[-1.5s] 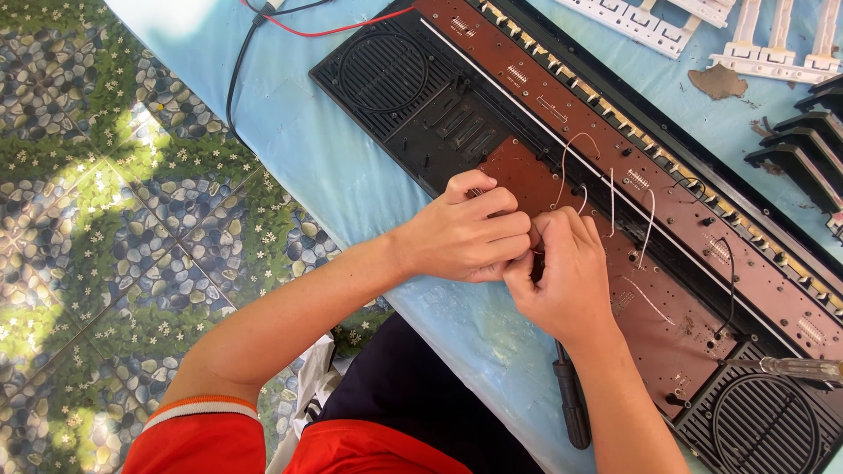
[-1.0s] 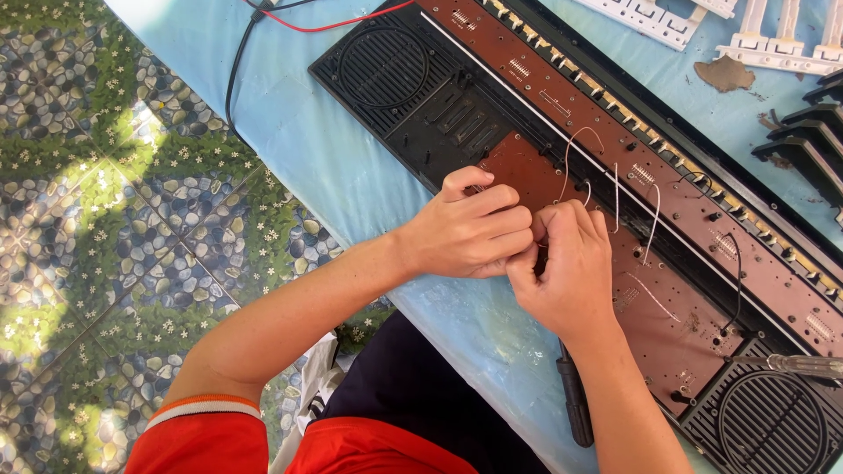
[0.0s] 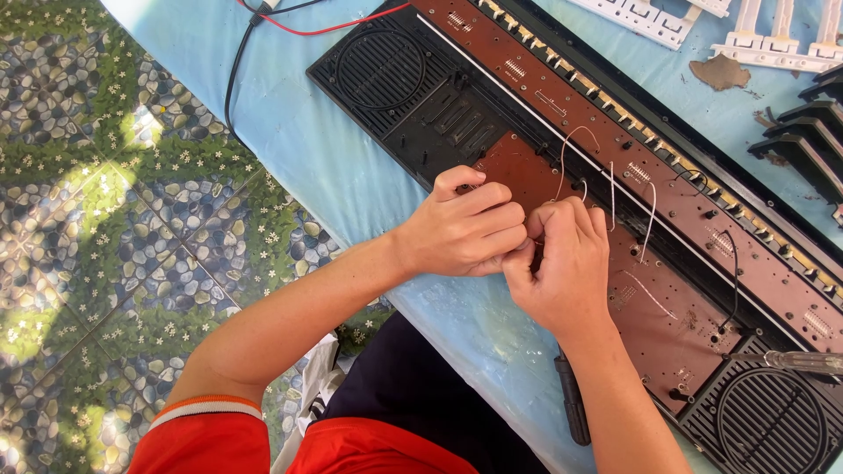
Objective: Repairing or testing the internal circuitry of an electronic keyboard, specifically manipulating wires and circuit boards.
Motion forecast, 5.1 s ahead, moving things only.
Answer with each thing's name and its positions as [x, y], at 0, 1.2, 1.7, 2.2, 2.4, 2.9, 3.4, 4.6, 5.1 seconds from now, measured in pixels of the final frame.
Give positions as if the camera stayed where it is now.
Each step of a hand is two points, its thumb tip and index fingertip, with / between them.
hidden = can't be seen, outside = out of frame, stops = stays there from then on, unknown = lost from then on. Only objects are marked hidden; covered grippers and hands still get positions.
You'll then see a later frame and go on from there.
small black component with red wire: [464, 190] [460, 191] [422, 161] [451, 172] [447, 171] [446, 173] [454, 176] [450, 177] [450, 183]
left hand: [510, 243]/[507, 238] [510, 238]/[505, 236] [487, 205]/[473, 219] [502, 218]/[497, 223] [502, 216]/[496, 222] [513, 217]/[516, 212] [520, 208]/[529, 217] [511, 220]/[485, 229] [505, 229]/[480, 236]
right hand: [527, 241]/[535, 241] [528, 242]/[536, 240] [561, 238]/[578, 245] [527, 226]/[523, 221] [530, 222]/[528, 222] [536, 221]/[536, 222] [554, 231]/[532, 233] [518, 238]/[522, 234] [512, 242]/[516, 241]

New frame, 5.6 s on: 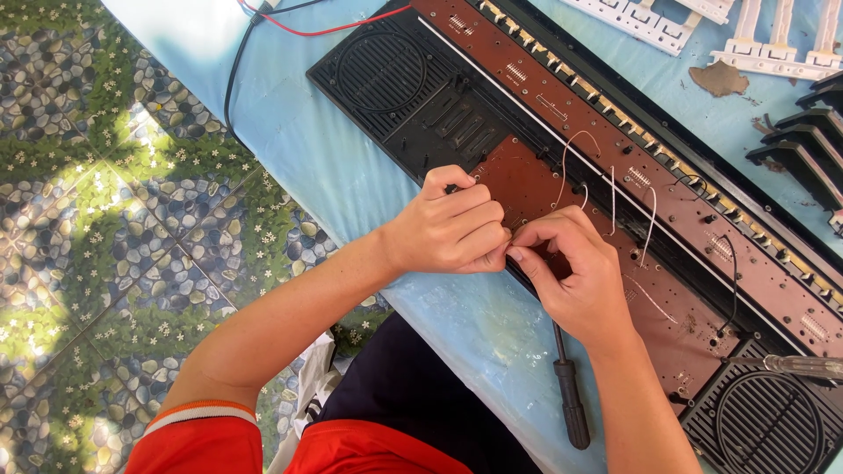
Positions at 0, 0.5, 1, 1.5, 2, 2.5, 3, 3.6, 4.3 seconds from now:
small black component with red wire: [450, 188] [448, 187] [447, 185] [446, 182] [451, 177] [460, 177] [468, 178] [467, 180] [476, 189]
left hand: [506, 233]/[480, 242] [505, 234]/[479, 241] [511, 226]/[486, 235] [514, 222]/[492, 232] [519, 218]/[513, 223] [515, 221]/[498, 225] [522, 231]/[511, 223] [516, 219]/[506, 226] [510, 238]/[511, 238]
right hand: [514, 246]/[518, 248] [514, 245]/[517, 246] [524, 238]/[524, 233] [516, 244]/[528, 231] [543, 224]/[536, 225] [524, 227]/[520, 232] [537, 229]/[533, 236] [536, 227]/[532, 237] [538, 234]/[535, 247]

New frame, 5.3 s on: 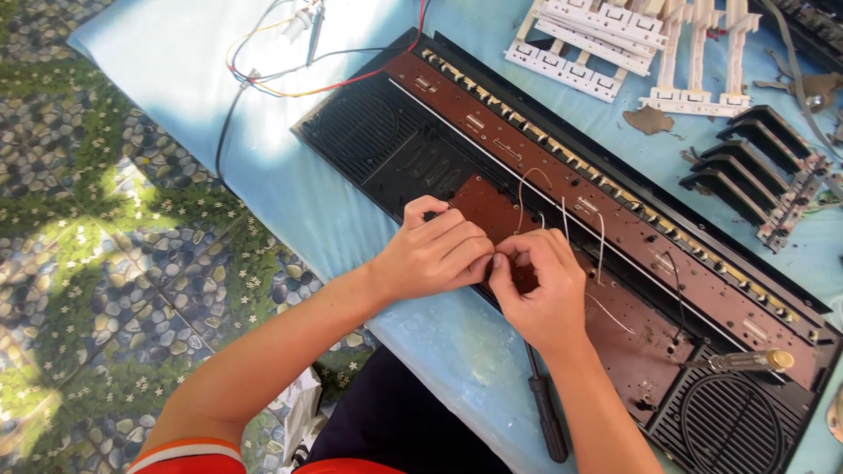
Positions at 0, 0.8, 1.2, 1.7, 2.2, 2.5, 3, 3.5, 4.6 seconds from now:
thin brown wire: [520, 192] [530, 194] [473, 190] [440, 174] [495, 172] [534, 175] [546, 181] [544, 182] [527, 191]
left hand: [491, 248]/[487, 250] [494, 255]/[487, 253] [441, 258]/[426, 273] [395, 240]/[397, 241] [445, 233]/[430, 246] [483, 233]/[465, 249] [498, 244]/[478, 261] [493, 243]/[475, 263] [496, 255]/[484, 261]
right hand: [501, 252]/[500, 253] [502, 258]/[505, 262] [452, 270]/[455, 263] [418, 263]/[425, 258] [473, 254]/[474, 247] [498, 262]/[505, 255] [507, 271]/[516, 267] [507, 270]/[516, 262] [498, 266]/[508, 252]

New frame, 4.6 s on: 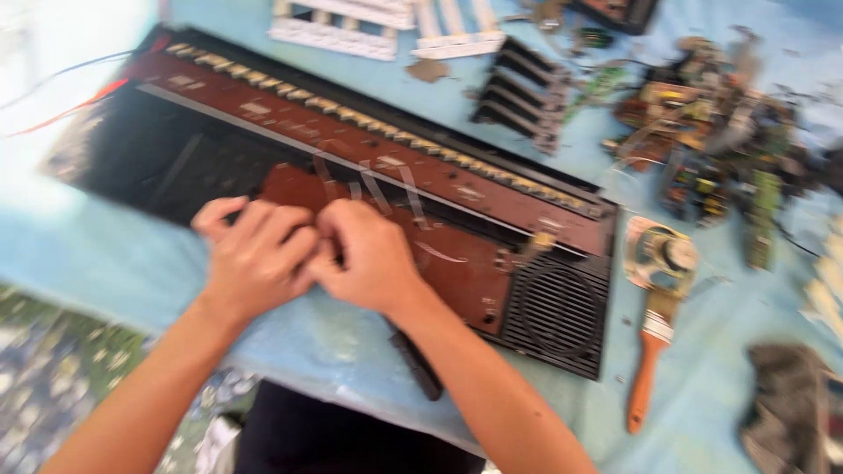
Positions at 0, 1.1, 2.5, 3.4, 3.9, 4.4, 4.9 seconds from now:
thin brown wire: [317, 169] [307, 166] [307, 165] [301, 166] stops
small black component with red wire: hidden [231, 210] [226, 208] [215, 208] [191, 209] [211, 209] [201, 208]
left hand: [308, 240]/[300, 250] [297, 232]/[300, 236] [291, 231]/[292, 244] [297, 230]/[288, 232] [278, 215]/[281, 214] [292, 224]/[289, 226] [283, 218]/[282, 221]
right hand: [320, 250]/[322, 233] [311, 230]/[309, 233] [316, 233]/[319, 239] [310, 219]/[308, 221] [317, 210]/[314, 211] [311, 219]/[310, 220] [314, 218]/[311, 224]

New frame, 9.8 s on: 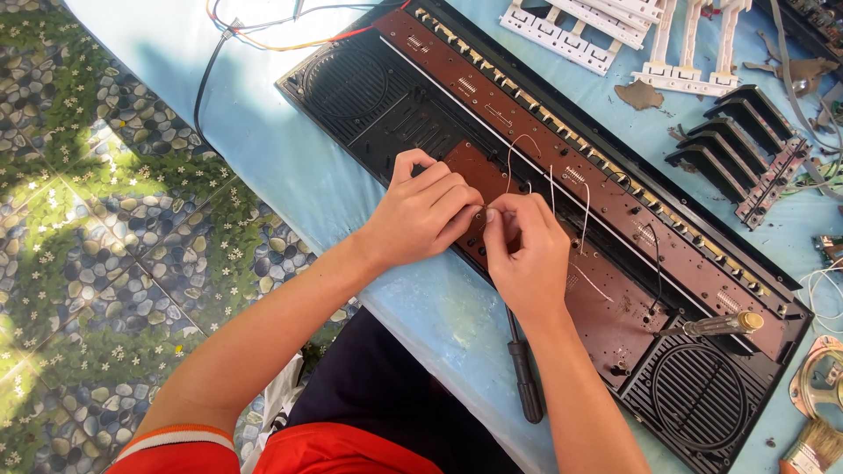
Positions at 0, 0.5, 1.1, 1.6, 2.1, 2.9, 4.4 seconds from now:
right hand: [495, 208]/[490, 210] [498, 207]/[494, 211] [493, 210]/[488, 213] [493, 210]/[491, 213] [504, 205]/[496, 208] [514, 204]/[504, 235] [503, 210]/[500, 223]

